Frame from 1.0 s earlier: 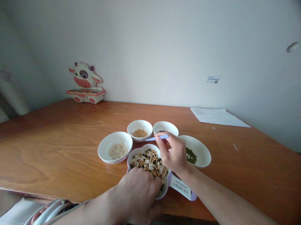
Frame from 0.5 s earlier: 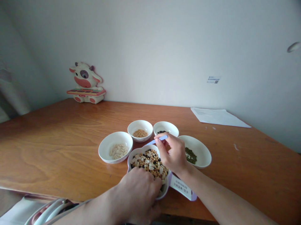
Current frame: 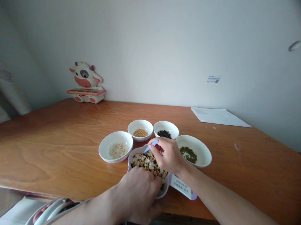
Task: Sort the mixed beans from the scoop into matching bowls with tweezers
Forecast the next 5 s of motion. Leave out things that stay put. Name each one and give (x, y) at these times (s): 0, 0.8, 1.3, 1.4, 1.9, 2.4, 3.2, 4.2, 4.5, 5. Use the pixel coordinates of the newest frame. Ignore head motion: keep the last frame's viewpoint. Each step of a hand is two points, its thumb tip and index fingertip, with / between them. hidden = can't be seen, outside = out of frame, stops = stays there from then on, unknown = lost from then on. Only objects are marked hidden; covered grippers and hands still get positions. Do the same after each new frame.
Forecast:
light purple tweezers: (151, 146) (149, 147) (152, 146) (152, 146) (152, 145) (151, 147) (152, 147) (155, 134) (156, 136) (151, 147)
right hand: (152, 146)/(149, 148) (149, 147)/(145, 149) (151, 146)/(149, 149) (151, 146)/(149, 149) (152, 146)/(150, 149) (150, 147)/(149, 150) (151, 146)/(148, 148) (156, 134)/(152, 133) (156, 136)/(152, 135) (150, 147)/(152, 153)

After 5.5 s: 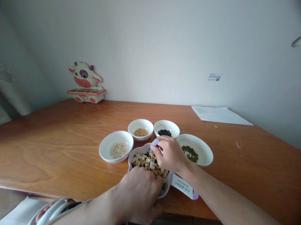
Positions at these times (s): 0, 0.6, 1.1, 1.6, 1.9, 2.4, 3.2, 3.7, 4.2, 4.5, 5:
light purple tweezers: (154, 145) (155, 144) (154, 144) (154, 143) (156, 142) (159, 131) (158, 140) (157, 141) (157, 142) (157, 141) (159, 138)
right hand: (154, 146)/(154, 153) (154, 144)/(157, 152) (153, 145)/(158, 153) (153, 144)/(159, 153) (154, 143)/(157, 151) (157, 131)/(154, 136) (156, 142)/(155, 147) (156, 144)/(158, 148) (156, 144)/(158, 149) (156, 142)/(158, 148) (158, 138)/(159, 145)

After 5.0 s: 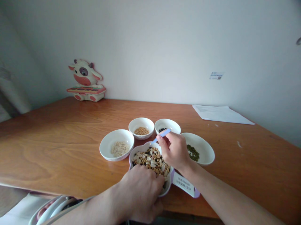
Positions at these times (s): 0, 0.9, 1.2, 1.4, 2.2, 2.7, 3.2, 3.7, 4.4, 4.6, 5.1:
light purple tweezers: (160, 136) (161, 129) (154, 132) (155, 132) (151, 153) (151, 146) (147, 153) (148, 156) (148, 156) (149, 155) (149, 153)
left hand: (159, 202)/(155, 194) (160, 201)/(155, 194) (159, 203)/(155, 194) (159, 202)/(155, 194) (159, 201)/(157, 186) (159, 201)/(156, 191) (162, 201)/(158, 183) (161, 201)/(156, 189) (159, 202)/(155, 190) (159, 201)/(156, 189) (160, 203)/(157, 188)
right hand: (159, 137)/(160, 144) (159, 130)/(156, 133) (154, 132)/(151, 137) (155, 133)/(151, 135) (150, 156)/(150, 161) (151, 148)/(150, 153) (144, 154)/(141, 155) (145, 158)/(142, 159) (146, 157)/(143, 160) (147, 156)/(144, 159) (149, 154)/(145, 157)

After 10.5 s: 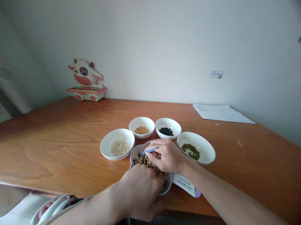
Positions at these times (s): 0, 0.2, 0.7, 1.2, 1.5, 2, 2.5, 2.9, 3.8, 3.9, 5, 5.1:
light purple tweezers: (149, 151) (150, 149) (151, 148) (166, 129) (174, 125) (173, 125) (164, 138) (152, 151) (149, 154) (149, 154) (157, 142) (162, 135)
right hand: (149, 152)/(146, 156) (149, 151)/(147, 155) (150, 149)/(146, 151) (166, 130)/(164, 135) (173, 126)/(174, 133) (173, 127)/(174, 133) (162, 139)/(164, 146) (152, 153)/(149, 156) (148, 155)/(145, 157) (148, 154)/(145, 158) (156, 143)/(152, 146) (162, 136)/(159, 139)

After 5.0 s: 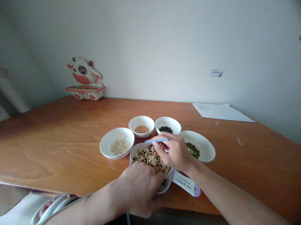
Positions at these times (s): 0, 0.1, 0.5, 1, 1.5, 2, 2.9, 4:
light purple tweezers: (157, 141) (163, 133) (174, 123) (174, 123) (158, 141) (158, 146) (156, 149) (155, 148)
right hand: (156, 142)/(152, 145) (162, 134)/(159, 138) (173, 125)/(173, 131) (173, 124)/(173, 131) (158, 143)/(159, 149) (157, 147)/(159, 155) (156, 153)/(156, 158) (155, 151)/(158, 158)

